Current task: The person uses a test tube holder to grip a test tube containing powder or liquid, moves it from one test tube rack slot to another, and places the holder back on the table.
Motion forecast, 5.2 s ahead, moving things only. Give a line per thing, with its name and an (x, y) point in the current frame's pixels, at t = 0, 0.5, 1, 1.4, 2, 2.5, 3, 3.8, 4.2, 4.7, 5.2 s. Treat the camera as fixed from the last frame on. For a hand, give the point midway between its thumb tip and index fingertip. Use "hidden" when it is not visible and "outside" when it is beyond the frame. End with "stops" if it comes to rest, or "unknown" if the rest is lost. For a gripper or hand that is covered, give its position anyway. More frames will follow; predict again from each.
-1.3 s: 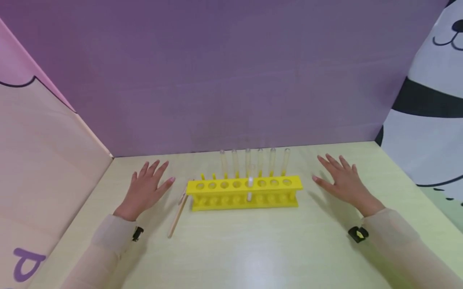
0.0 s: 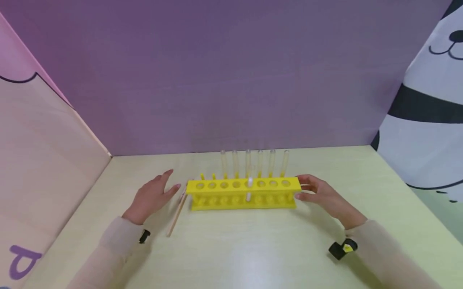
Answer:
wooden test tube holder: (182, 204) (182, 204) (182, 203) (183, 202) (183, 202) (183, 198) (180, 186) (181, 167) (196, 168) (210, 168) (221, 169)
left hand: (177, 178) (182, 188) (184, 202) (183, 205) (183, 205) (182, 203) (178, 195) (177, 176) (190, 175) (203, 175) (211, 175)

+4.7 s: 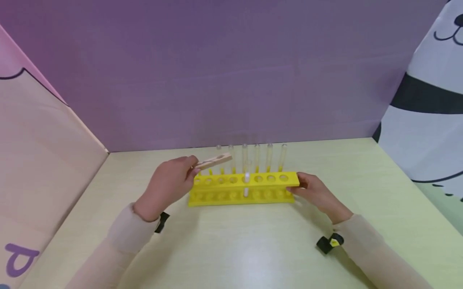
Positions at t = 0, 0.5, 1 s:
wooden test tube holder: (205, 165) (216, 165) (224, 163)
left hand: (198, 172) (207, 172) (213, 170)

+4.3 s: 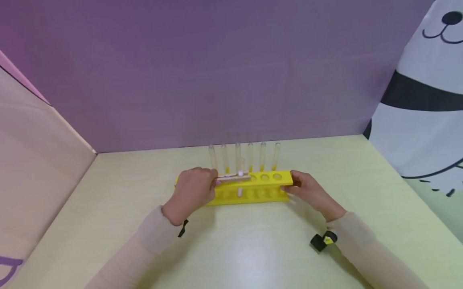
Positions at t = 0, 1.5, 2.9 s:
left hand: (216, 184) (218, 176) (214, 173)

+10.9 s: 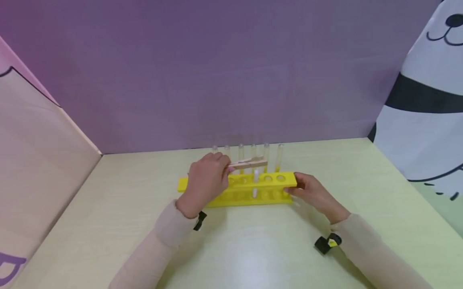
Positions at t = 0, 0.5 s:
wooden test tube holder: (239, 165) (237, 156)
left hand: (232, 169) (229, 159)

